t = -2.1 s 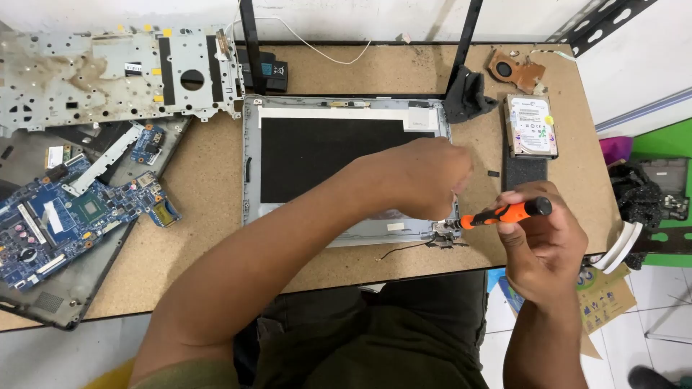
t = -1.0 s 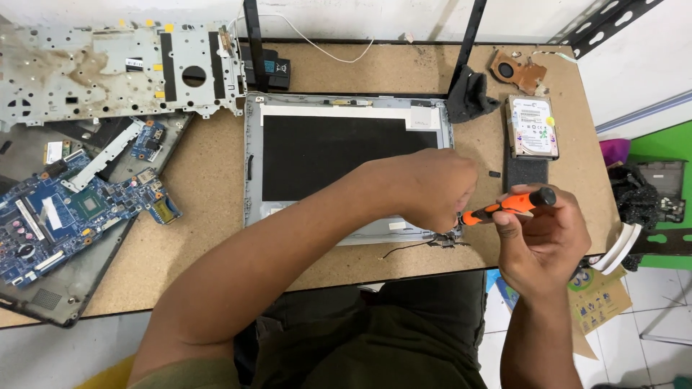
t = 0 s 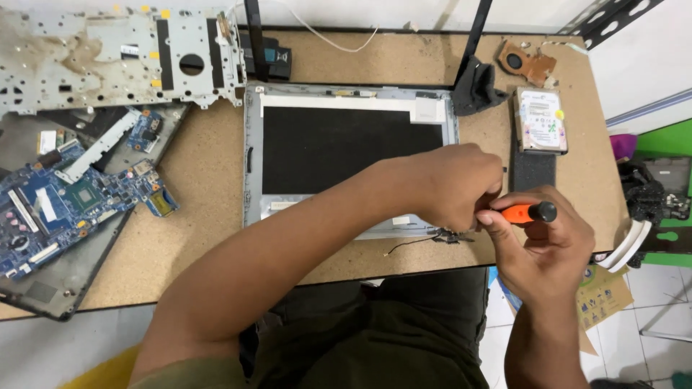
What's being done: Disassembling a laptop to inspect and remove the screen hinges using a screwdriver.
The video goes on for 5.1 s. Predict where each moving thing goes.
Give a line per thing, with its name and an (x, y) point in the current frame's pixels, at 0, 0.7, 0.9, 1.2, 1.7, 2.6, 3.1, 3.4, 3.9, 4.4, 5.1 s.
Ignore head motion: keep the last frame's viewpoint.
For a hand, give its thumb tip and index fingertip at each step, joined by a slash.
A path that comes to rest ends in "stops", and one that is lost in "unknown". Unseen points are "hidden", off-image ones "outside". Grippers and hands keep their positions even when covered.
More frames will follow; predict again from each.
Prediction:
orange and black screwdriver: (516, 214) (510, 206) (506, 208) (508, 212) (511, 213) (509, 217) (511, 202) (511, 215) (508, 226) (493, 224) (513, 217)
left hand: (473, 219)/(456, 207) (475, 219)/(462, 206) (475, 219)/(464, 209) (481, 225)/(461, 212) (451, 243)/(472, 186) (428, 239)/(479, 122) (429, 240)/(476, 124) (427, 240)/(475, 126) (428, 239)/(480, 129) (451, 230)/(498, 180) (482, 241)/(462, 217)
right hand: (479, 210)/(494, 208) (475, 212)/(482, 209) (474, 212)/(479, 213) (478, 219)/(479, 216) (482, 214)/(487, 214) (484, 224)/(481, 219) (497, 209)/(488, 191) (490, 227)/(513, 213) (509, 236)/(487, 230) (504, 235)/(481, 209) (494, 227)/(518, 201)

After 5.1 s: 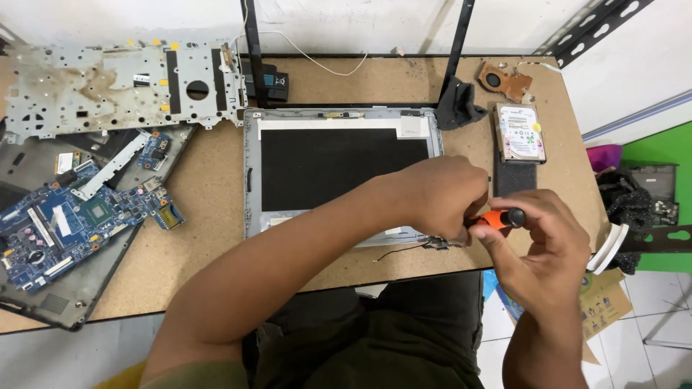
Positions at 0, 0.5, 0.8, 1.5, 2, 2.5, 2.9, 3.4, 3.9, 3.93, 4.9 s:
left hand: (466, 244)/(446, 222) (467, 241)/(456, 216) (464, 227)/(462, 214) (475, 252)/(466, 217) (468, 245)/(469, 220) (464, 248)/(459, 221) (456, 234)/(444, 222) (461, 239)/(448, 220) (462, 240)/(454, 221) (464, 242)/(455, 221) (435, 223)/(438, 227)
right hand: (472, 229)/(492, 204) (492, 226)/(513, 189) (502, 220)/(534, 180) (485, 236)/(515, 213) (498, 243)/(511, 195) (495, 248)/(517, 198) (495, 229)/(507, 206) (496, 236)/(512, 205) (493, 238)/(522, 192) (490, 233)/(523, 190) (499, 227)/(527, 187)

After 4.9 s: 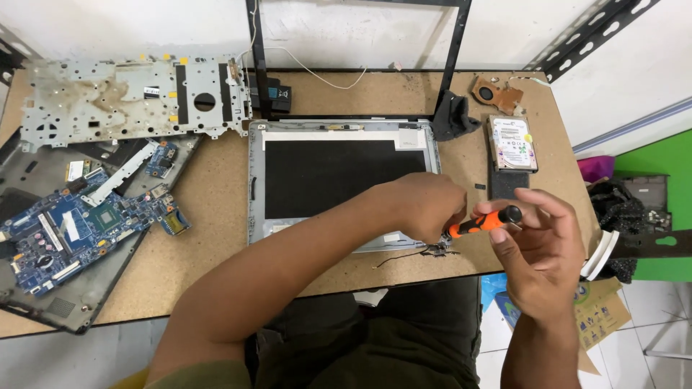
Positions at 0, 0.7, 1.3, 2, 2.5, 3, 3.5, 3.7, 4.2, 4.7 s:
orange and black screwdriver: (482, 224) (480, 226) (480, 225) (479, 226) (481, 221) (494, 228) (487, 225) (483, 218) (473, 212) (484, 216)
left hand: (433, 229)/(436, 234) (437, 232)/(444, 235) (437, 233)/(440, 234) (434, 230)/(434, 232) (435, 232)/(435, 230) (463, 249)/(454, 240) (467, 244)/(456, 225) (471, 245)/(458, 219) (482, 230)/(470, 218) (480, 225)/(489, 214)
right hand: (494, 232)/(519, 194) (491, 235)/(504, 209) (476, 235)/(500, 210) (475, 232)/(490, 209) (480, 224)/(500, 202) (479, 223)/(519, 201) (491, 245)/(529, 204) (493, 242)/(522, 216) (449, 240)/(457, 228) (454, 249)/(456, 248)

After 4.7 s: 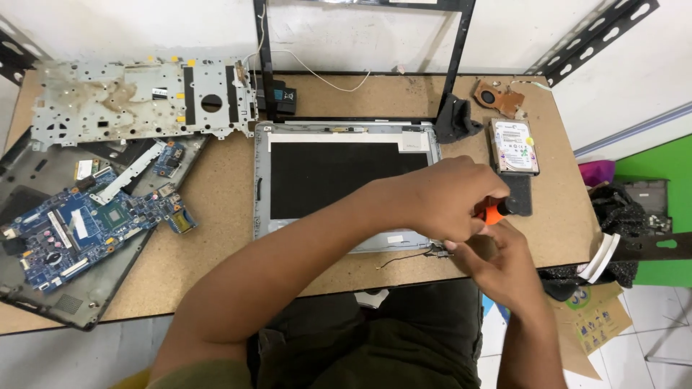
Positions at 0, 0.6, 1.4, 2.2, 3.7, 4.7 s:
orange and black screwdriver: (487, 216) (491, 221) (486, 213) (495, 204) (504, 186) (497, 213)
left hand: (482, 224)/(492, 213) (495, 229)/(493, 219) (486, 228)/(489, 212) (499, 216)/(499, 200) (501, 199)/(499, 186) (505, 223)/(531, 200)
right hand: (456, 249)/(458, 248) (473, 246)/(463, 256) (455, 242)/(451, 234) (460, 234)/(458, 247) (459, 229)/(473, 225) (471, 240)/(464, 250)

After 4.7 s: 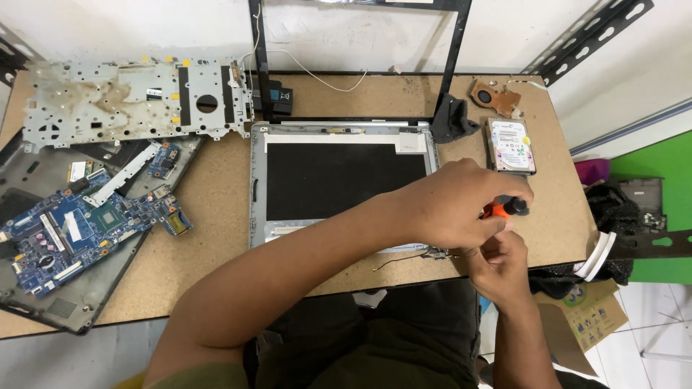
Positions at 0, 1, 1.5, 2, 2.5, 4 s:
orange and black screwdriver: (495, 212) (494, 224) (488, 225) (482, 226) (475, 227) (479, 233)
left hand: (503, 222)/(529, 198) (504, 234)/(514, 232) (520, 204)/(508, 234) (514, 219)/(502, 251) (515, 216)/(515, 241) (519, 217)/(540, 210)
right hand: (469, 238)/(462, 249) (464, 245)/(474, 247) (469, 243)/(475, 251) (470, 254)/(478, 250) (452, 244)/(460, 233) (475, 239)/(471, 225)

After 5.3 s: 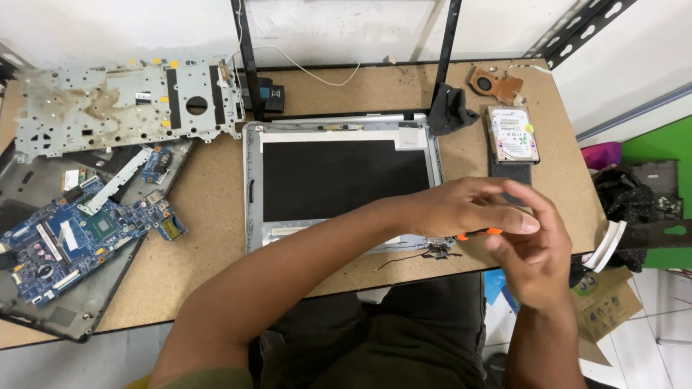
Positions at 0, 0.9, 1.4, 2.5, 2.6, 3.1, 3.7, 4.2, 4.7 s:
orange and black screwdriver: (484, 231) hidden hidden hidden hidden (493, 230) (492, 225) (510, 215) (521, 207)
left hand: (529, 224)/(524, 233) (536, 243)/(551, 202) (539, 235)/(549, 192) (534, 230)/(545, 196) (536, 232)/(546, 198) (537, 233)/(541, 203) (539, 218)/(550, 193) (493, 179)/(493, 190) (448, 227)/(445, 227)
right hand: (486, 238)/(509, 184) (481, 238)/(512, 204) (491, 234)/(516, 214) (476, 242)/(498, 205) (474, 235)/(495, 208) (476, 239)/(493, 199) (488, 226)/(484, 205) (502, 226)/(514, 193) (514, 215)/(532, 185)

